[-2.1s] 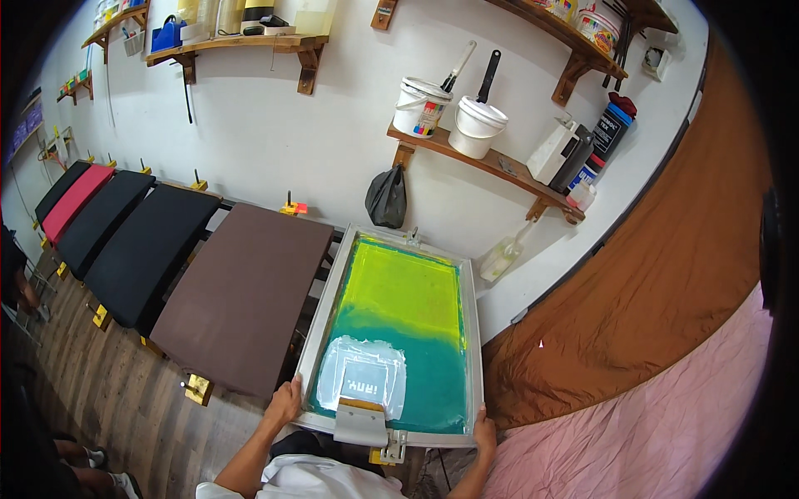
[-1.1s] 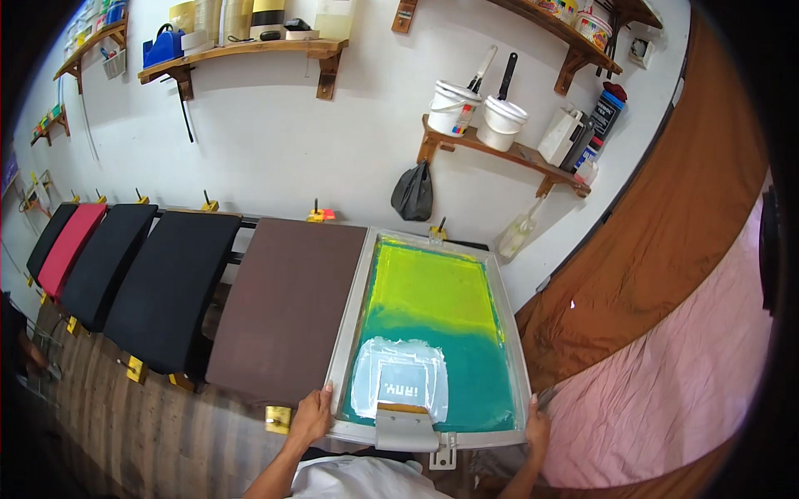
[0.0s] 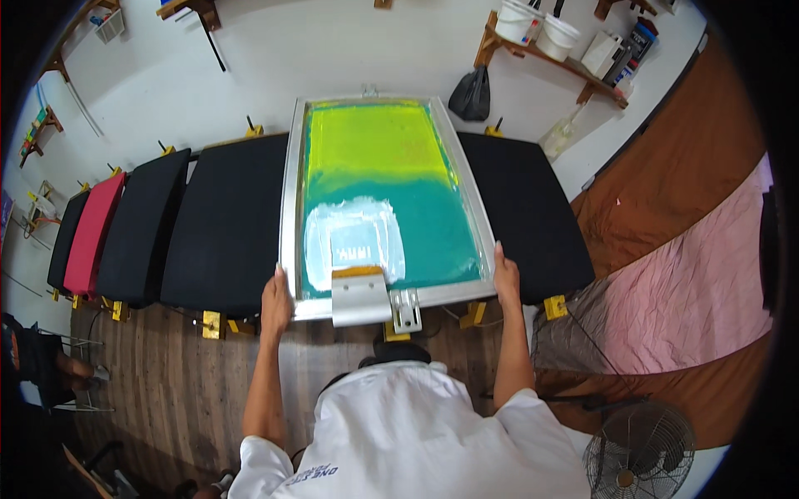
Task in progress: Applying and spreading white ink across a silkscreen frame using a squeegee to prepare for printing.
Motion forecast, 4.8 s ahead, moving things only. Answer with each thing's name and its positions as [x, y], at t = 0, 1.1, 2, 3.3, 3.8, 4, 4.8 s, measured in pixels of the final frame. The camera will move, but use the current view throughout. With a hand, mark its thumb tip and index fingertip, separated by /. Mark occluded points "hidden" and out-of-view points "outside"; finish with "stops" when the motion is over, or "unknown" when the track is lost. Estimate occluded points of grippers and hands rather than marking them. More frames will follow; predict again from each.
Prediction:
squeegee with metal handle and amber blade: [361, 297] [359, 308] [360, 312] [363, 307] [370, 307] [366, 280] [346, 261]
left hand: [280, 268]/[290, 284] [286, 277]/[292, 295] [293, 282]/[298, 302] [360, 347]/[357, 301] [354, 318]/[360, 303] [347, 286]/[355, 280] [329, 270]/[341, 253]
right hand: [499, 245]/[492, 264] [493, 261]/[487, 280] [490, 271]/[482, 283] [378, 339]/[369, 299] [382, 310]/[375, 295] [381, 284]/[376, 278] [363, 263]/[356, 252]

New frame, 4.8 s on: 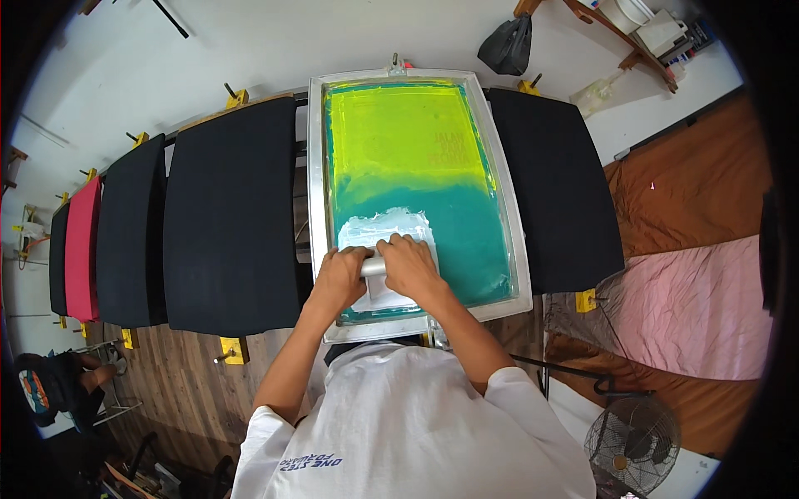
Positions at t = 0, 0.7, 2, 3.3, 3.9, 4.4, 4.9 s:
squeegee with metal handle and amber blade: [375, 266] [405, 264] [403, 274] [399, 289] [410, 274] [395, 267] [401, 271]
left hand: [355, 279]/[367, 256] [385, 276]/[399, 254] [384, 292]/[393, 264] [378, 306]/[390, 281] [389, 284]/[401, 266] [376, 278]/[385, 260] [380, 290]/[393, 266]
right hand: [395, 267]/[385, 253] [425, 269]/[413, 256] [423, 283]/[408, 258] [419, 302]/[405, 278] [427, 281]/[417, 262] [414, 268]/[401, 254] [423, 278]/[406, 261]

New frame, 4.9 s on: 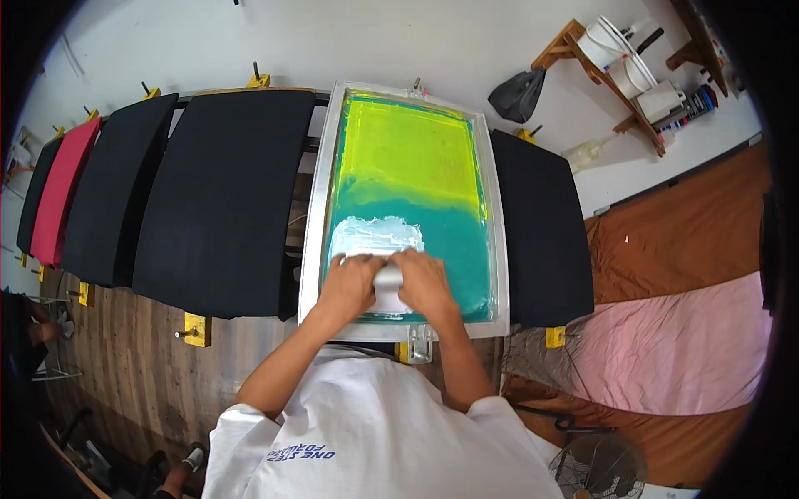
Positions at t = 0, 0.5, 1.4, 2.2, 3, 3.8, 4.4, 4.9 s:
squeegee with metal handle and amber blade: [388, 276] [389, 300] [383, 279] [387, 293] [386, 319] [378, 298] [378, 303] [383, 321]
left hand: [365, 290]/[382, 269] [364, 318]/[382, 289] [356, 299]/[379, 267] [360, 306]/[381, 280] [358, 331]/[379, 304] [356, 307]/[374, 284] [355, 312]/[375, 291] [363, 334]/[377, 309]
right hand: [408, 287]/[395, 267] [411, 313]/[396, 287] [405, 292]/[392, 270] [405, 309]/[393, 281] [404, 328]/[394, 303] [401, 303]/[386, 285] [400, 310]/[388, 292] [405, 333]/[392, 310]

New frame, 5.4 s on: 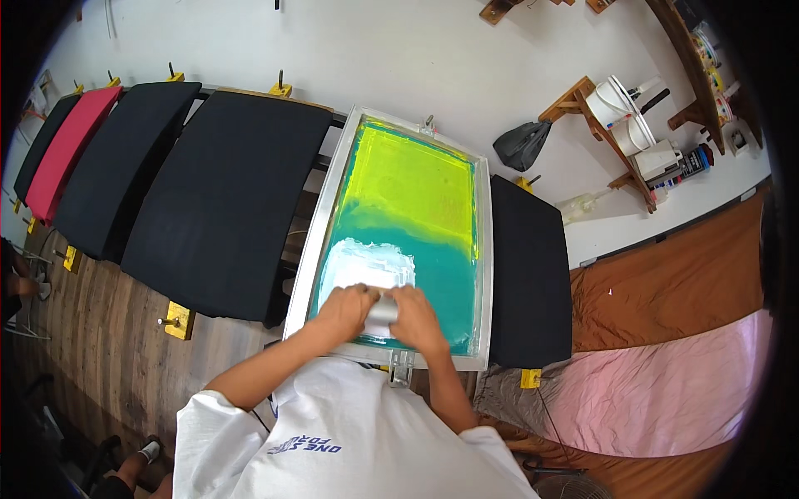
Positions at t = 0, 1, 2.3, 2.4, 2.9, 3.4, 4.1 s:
squeegee with metal handle and amber blade: [382, 309] [384, 295] [371, 299] [370, 324] [369, 299] [364, 289] [367, 284]
left hand: [358, 314]/[373, 297] [362, 296]/[374, 286] [344, 302]/[361, 288] [343, 333]/[360, 315] [344, 303]/[365, 287] [343, 293]/[363, 277] [347, 291]/[360, 281]
right hand: [397, 320]/[389, 297] [399, 303]/[392, 285] [389, 311]/[380, 288] [385, 340]/[378, 314] [383, 308]/[379, 290] [382, 296]/[376, 284] [389, 298]/[379, 286]

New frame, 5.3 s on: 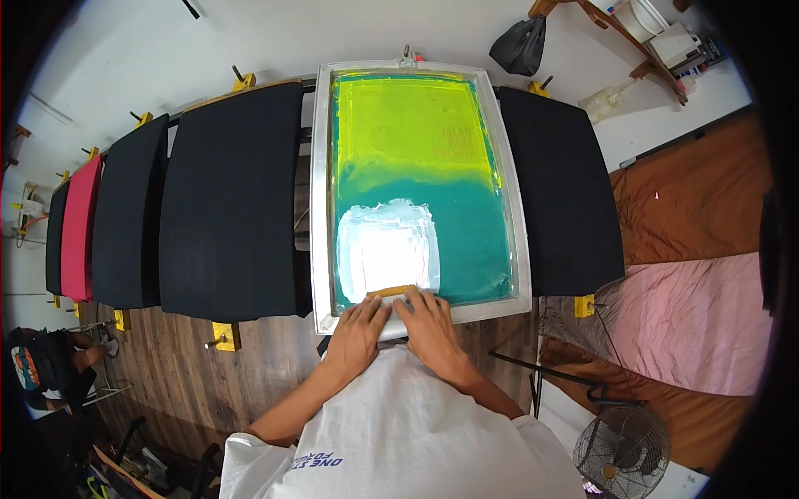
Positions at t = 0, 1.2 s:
left hand: [370, 331]/[385, 303] [380, 315]/[396, 287]
right hand: [411, 323]/[399, 303] [425, 315]/[410, 286]

